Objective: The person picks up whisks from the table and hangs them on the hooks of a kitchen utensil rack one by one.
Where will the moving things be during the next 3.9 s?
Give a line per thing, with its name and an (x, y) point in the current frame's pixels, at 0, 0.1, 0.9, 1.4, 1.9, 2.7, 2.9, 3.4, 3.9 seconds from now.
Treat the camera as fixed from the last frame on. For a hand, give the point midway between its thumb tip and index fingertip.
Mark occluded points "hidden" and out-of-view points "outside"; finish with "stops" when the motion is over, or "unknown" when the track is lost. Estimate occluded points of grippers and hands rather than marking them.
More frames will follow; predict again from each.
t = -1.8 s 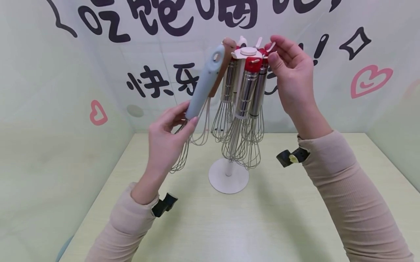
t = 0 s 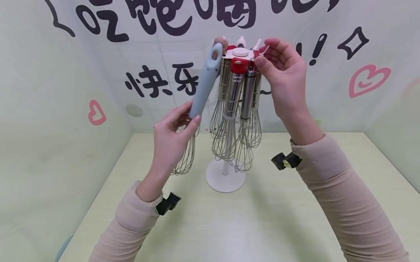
whisk with light blue handle: (196, 112) (197, 112) (198, 112) (201, 112) (208, 113) (214, 113) stops
left hand: (191, 109) (192, 109) (193, 108) (196, 110) (201, 112) (206, 114) stops

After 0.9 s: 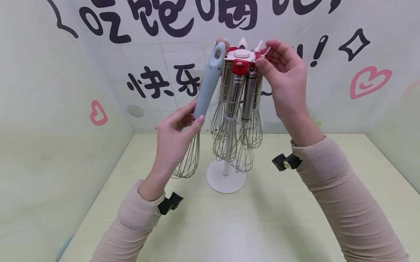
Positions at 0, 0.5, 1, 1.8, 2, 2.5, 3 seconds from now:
whisk with light blue handle: (199, 113) (203, 113) (209, 114) (215, 114) stops
left hand: (195, 109) (197, 110) (202, 113) (208, 115) stops

